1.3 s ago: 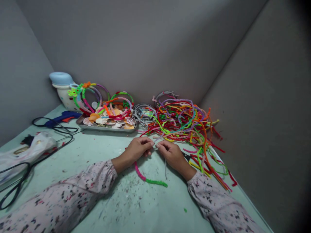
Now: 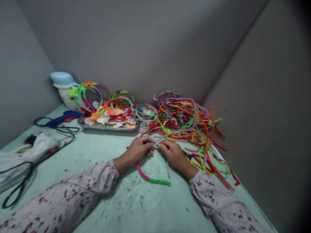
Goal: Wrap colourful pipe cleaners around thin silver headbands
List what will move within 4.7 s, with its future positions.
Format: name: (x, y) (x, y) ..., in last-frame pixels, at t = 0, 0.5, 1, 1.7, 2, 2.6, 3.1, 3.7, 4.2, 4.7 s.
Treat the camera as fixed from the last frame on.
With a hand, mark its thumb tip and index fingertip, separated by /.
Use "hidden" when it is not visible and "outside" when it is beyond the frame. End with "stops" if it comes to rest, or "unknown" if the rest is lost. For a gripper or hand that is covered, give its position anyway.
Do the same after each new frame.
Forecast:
silver headband partly wrapped in pink and green: (142, 173) (142, 173) (141, 174) (142, 174) (142, 175) (143, 175) (139, 177) stops
lilac pipe cleaner: (158, 142) (157, 142) (158, 142) (157, 145) (157, 145) (156, 154) stops
left hand: (154, 145)/(156, 143) (154, 145)/(155, 144) (155, 146)/(155, 145) (154, 147)/(155, 148) stops

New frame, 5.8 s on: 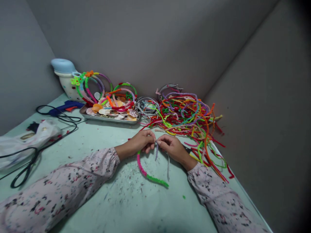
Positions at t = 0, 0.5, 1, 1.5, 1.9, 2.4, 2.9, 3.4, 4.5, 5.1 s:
silver headband partly wrapped in pink and green: (140, 168) (141, 167) (141, 167) (141, 167) (141, 167) (141, 167) (141, 167) (142, 163) (144, 160) (142, 161)
lilac pipe cleaner: (156, 148) (156, 147) (156, 147) (156, 147) (156, 147) (156, 146) (157, 146) (157, 143) stops
right hand: (158, 142)/(157, 144) (158, 142)/(157, 145) (158, 143)/(157, 143) (158, 144)/(157, 144) (159, 144)/(157, 143) (159, 144)/(158, 144) (160, 144)/(159, 144) (163, 135)/(159, 138) (158, 141)/(156, 139) (160, 142)/(158, 141)

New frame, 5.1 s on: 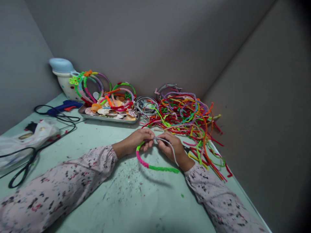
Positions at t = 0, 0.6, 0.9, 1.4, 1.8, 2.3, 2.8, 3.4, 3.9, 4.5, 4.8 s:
lilac pipe cleaner: (155, 140) (156, 141) (155, 140) (156, 139) (156, 138) (156, 136) (157, 135) (156, 131) (155, 130) (156, 132) (157, 132)
right hand: (159, 141)/(156, 140) (159, 142)/(157, 141) (160, 142)/(156, 138) (161, 141)/(157, 137) (161, 140)/(157, 136) (160, 141)/(158, 135) (161, 141)/(159, 135) (164, 135)/(162, 136) (161, 136)/(160, 138) stops

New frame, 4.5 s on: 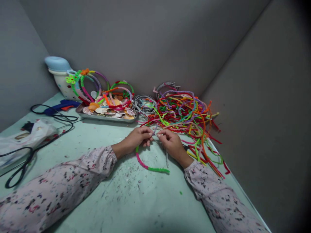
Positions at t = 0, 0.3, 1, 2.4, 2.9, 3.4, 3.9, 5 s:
silver headband partly wrapped in pink and green: (139, 161) (141, 162) (139, 163) (139, 164) (139, 163) (138, 164) (138, 165) (137, 167)
lilac pipe cleaner: (155, 131) (155, 132) (156, 134) (156, 136) (154, 139) (155, 140) (155, 141) (155, 145)

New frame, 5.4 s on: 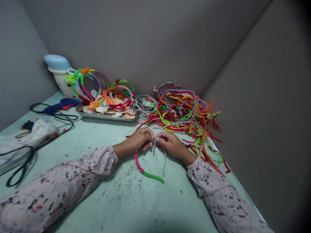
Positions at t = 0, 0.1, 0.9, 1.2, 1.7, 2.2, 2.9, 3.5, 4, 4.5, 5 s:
silver headband partly wrapped in pink and green: (138, 166) (137, 165) (139, 164) (139, 164) (139, 160) (141, 160) (139, 160) (137, 161) (140, 161) (140, 163) (140, 163)
lilac pipe cleaner: (154, 144) (154, 144) (154, 141) (154, 141) (155, 136) (154, 137) (154, 137) (155, 136) (156, 134) (156, 136) (156, 137)
right hand: (156, 139)/(156, 142) (156, 139)/(156, 142) (157, 140)/(155, 140) (157, 141)/(155, 140) (160, 134)/(157, 132) (155, 138)/(154, 134) (159, 138)/(155, 136) (160, 138)/(155, 136) (163, 130)/(159, 136) (159, 134)/(157, 138) (158, 135)/(158, 138)

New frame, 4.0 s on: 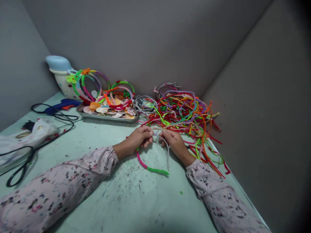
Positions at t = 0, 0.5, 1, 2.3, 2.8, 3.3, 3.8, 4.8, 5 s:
silver headband partly wrapped in pink and green: (140, 161) (139, 164) (139, 164) (142, 168) (141, 168) (142, 169) (142, 168) (144, 171) (144, 171)
left hand: (155, 133)/(153, 135) (156, 135)/(154, 137) (156, 136)/(155, 137) (158, 140)/(158, 143) (157, 141)/(157, 144) (156, 140)/(156, 140) (156, 142)/(157, 140) (156, 144)/(156, 142) (156, 144)/(156, 142)
right hand: (163, 130)/(159, 136) (159, 135)/(157, 139) (158, 136)/(158, 139) (161, 139)/(160, 142) (161, 140)/(158, 140) (161, 141)/(158, 136) (161, 142)/(159, 138) (161, 144)/(159, 141) (161, 144)/(158, 140)

